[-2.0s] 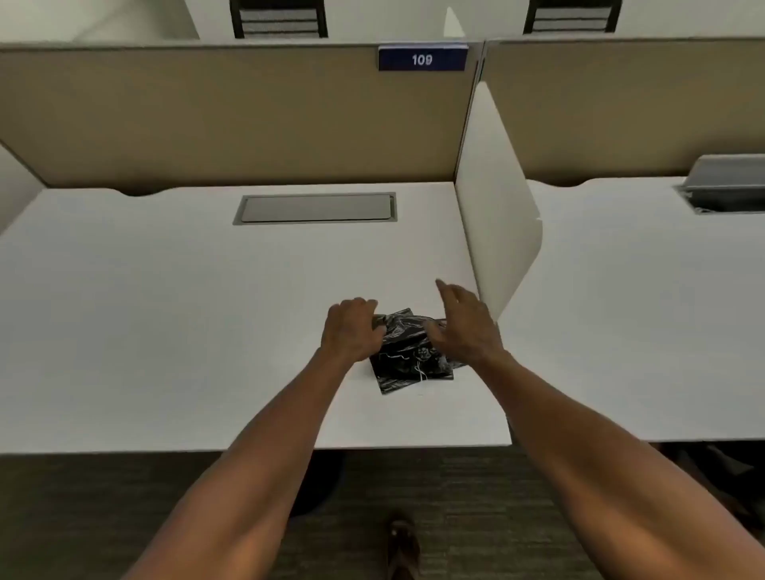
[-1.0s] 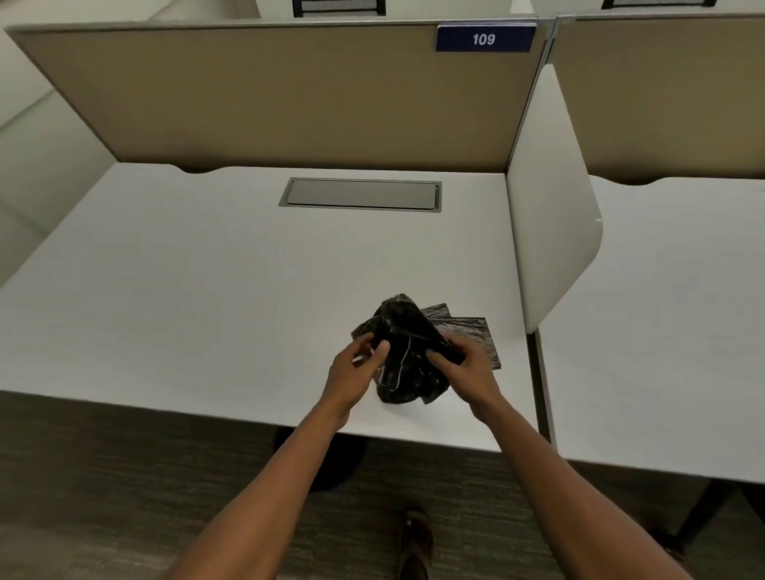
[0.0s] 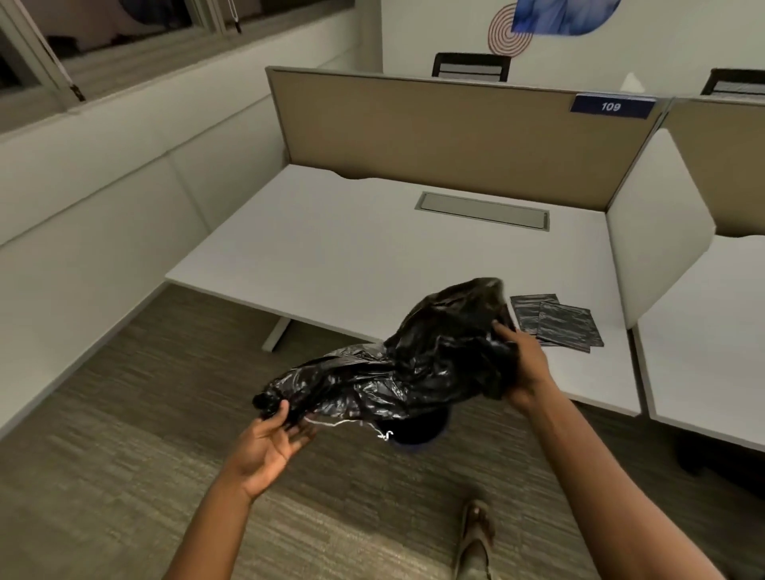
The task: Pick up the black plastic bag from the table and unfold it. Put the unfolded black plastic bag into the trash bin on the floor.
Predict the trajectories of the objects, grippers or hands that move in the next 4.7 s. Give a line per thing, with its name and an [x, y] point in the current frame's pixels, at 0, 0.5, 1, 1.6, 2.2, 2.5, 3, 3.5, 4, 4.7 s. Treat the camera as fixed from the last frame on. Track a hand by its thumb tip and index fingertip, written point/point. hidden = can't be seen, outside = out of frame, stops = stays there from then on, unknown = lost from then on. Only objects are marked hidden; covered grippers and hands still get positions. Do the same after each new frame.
black plastic bag: [406, 365] [370, 418] [369, 451] [377, 440] [403, 458] [412, 407] [407, 402] [400, 428] [403, 407] [403, 388]
left hand: [286, 409]/[308, 400] [250, 438]/[235, 424] [318, 422]/[321, 412] [317, 493]/[331, 476] [334, 442]/[319, 406] [358, 394]/[342, 361] [369, 412]/[362, 393] [355, 436]/[345, 418] [362, 387]/[364, 386] [369, 380]/[369, 379]
right hand: [487, 323]/[473, 323] [421, 363]/[415, 375] [405, 378]/[396, 401] [424, 464]/[411, 467] [467, 427]/[464, 428] [477, 395]/[466, 379] [451, 436]/[450, 422] [444, 460]/[440, 446] [440, 387]/[442, 380] [438, 375]/[435, 364]

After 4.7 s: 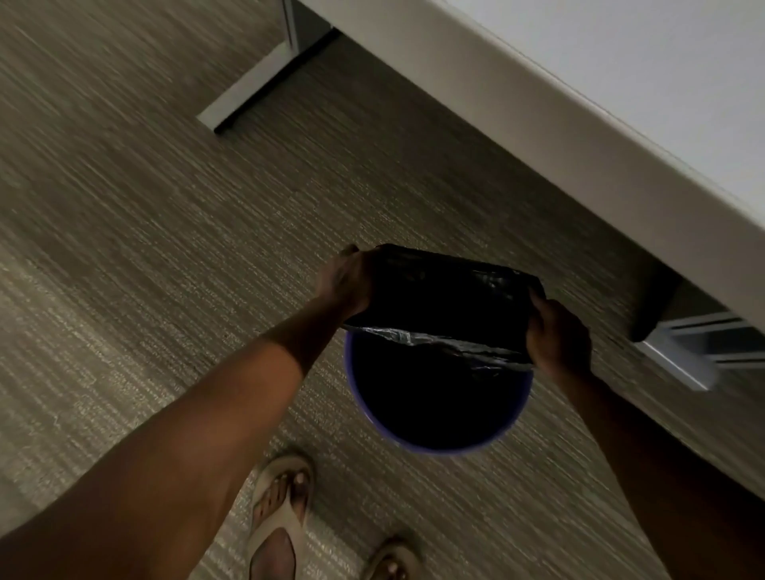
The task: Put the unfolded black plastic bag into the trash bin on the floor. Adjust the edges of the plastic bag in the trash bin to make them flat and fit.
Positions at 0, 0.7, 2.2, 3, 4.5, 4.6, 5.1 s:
black plastic bag: [442, 313] [444, 324] [437, 352] [439, 356] [437, 351] [439, 352] [408, 328]
round blue trash bin: [438, 365] [438, 365] [438, 365] [438, 365] [438, 365] [438, 365] [406, 329]
left hand: [370, 265]/[371, 261] [363, 296]/[342, 268] [352, 466]/[375, 440] [363, 315]/[363, 312] [427, 375]/[423, 372] [374, 343]/[373, 323] [317, 340]/[321, 333]
right hand: [532, 312]/[531, 285] [552, 339]/[563, 337] [507, 420]/[497, 412] [528, 344]/[526, 336] [477, 335]/[472, 331] [532, 373]/[544, 370] [483, 373]/[483, 361]

